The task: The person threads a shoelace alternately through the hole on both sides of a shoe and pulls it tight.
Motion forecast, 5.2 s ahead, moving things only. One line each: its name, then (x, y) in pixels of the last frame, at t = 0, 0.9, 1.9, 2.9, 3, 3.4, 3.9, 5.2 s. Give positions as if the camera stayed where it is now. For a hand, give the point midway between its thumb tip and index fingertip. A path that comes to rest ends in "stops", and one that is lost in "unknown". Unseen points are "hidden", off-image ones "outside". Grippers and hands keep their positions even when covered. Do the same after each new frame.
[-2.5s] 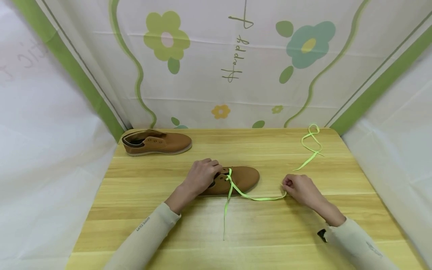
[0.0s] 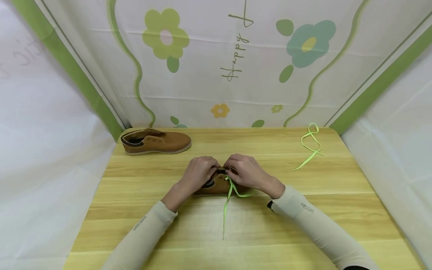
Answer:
neon green shoelace: (232, 187) (233, 185) (233, 179) (231, 171) (231, 171) (231, 171) (231, 172) (231, 175)
left hand: (219, 169) (219, 164) (220, 166) (220, 167) (220, 168) (220, 169) (220, 169) (217, 182)
right hand: (225, 170) (222, 167) (235, 161) (278, 137) (280, 136) (287, 132) (281, 137) (251, 157)

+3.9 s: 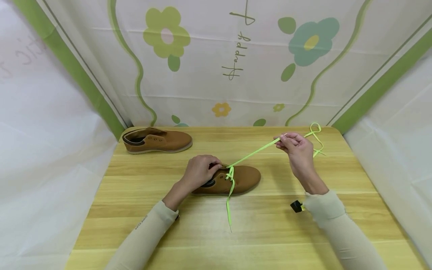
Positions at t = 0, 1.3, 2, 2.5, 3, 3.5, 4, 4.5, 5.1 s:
neon green shoelace: (232, 171) (232, 175) (232, 176) (232, 180) (232, 188) (232, 193) stops
left hand: (221, 168) (218, 181) stops
right hand: (282, 137) (252, 157) (238, 167) (229, 171) (226, 174) (225, 177) (226, 178) (223, 180) (221, 180)

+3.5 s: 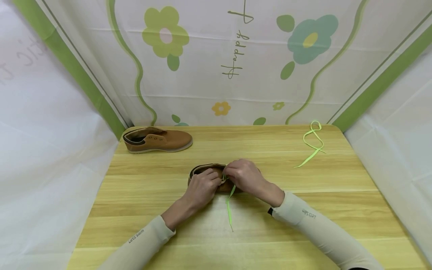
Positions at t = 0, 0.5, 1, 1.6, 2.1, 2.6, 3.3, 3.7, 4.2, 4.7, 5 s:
neon green shoelace: (232, 191) (232, 193) (231, 194) (231, 193) (231, 176) (231, 173) (231, 173) (231, 173) (231, 178) (231, 184) (227, 175)
left hand: (218, 183) (220, 183) (219, 181) (219, 180) (219, 180) (219, 180) (219, 180) (219, 180) (219, 179) (218, 175) (217, 170)
right hand: (225, 175) (226, 177) (223, 178) (221, 179) (236, 171) (262, 158) (278, 153) (282, 152) (270, 157) (237, 187) (224, 203)

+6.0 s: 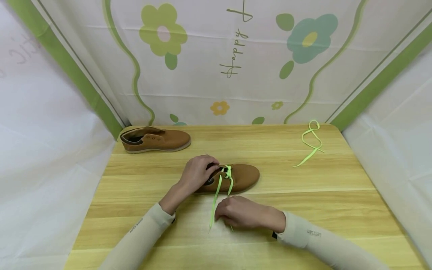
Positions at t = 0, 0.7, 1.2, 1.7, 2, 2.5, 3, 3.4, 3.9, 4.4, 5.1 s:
neon green shoelace: (228, 176) (228, 175) (227, 174) (221, 180) (221, 179) (220, 180) (220, 180) (220, 181) (220, 180) (222, 176) (224, 171)
right hand: (219, 222) (226, 220) (223, 211) (227, 184) (227, 178) (225, 173) (224, 171) (222, 166) (217, 167) (217, 165) (244, 142)

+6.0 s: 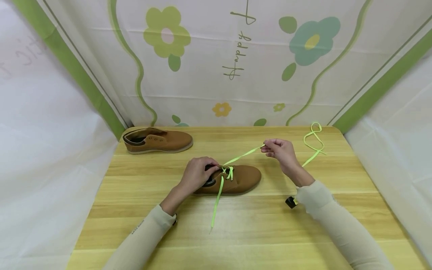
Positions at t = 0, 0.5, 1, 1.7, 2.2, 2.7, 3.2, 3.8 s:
brown leather shoe: (226, 181) (226, 181) (227, 181) (226, 180) (226, 179) (228, 171) (237, 147) (243, 133)
neon green shoelace: (226, 172) (227, 172) (229, 172) (229, 171) (228, 171) (230, 161) (239, 138) (245, 124)
left hand: (218, 169) (219, 169) (219, 170) (204, 177) (199, 185) (202, 176) (214, 148) (223, 131)
right hand: (265, 143) (264, 160) (261, 170) (251, 179) (250, 178) (254, 168) (261, 146) (265, 132)

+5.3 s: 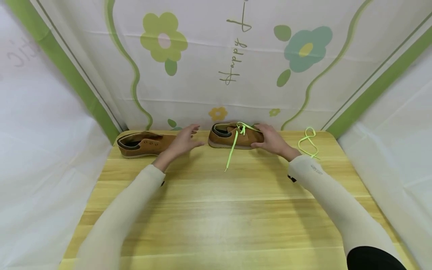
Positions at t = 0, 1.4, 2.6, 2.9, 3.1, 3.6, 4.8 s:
brown leather shoe: (151, 145) (151, 145) (153, 146) (157, 147) (162, 148) (184, 153) (221, 187)
left hand: (201, 134) (123, 142) (126, 149) (132, 151) (138, 153) (157, 157) (194, 190)
right hand: (253, 136) (190, 146) (182, 144) (186, 145) (192, 146) (215, 154) (255, 191)

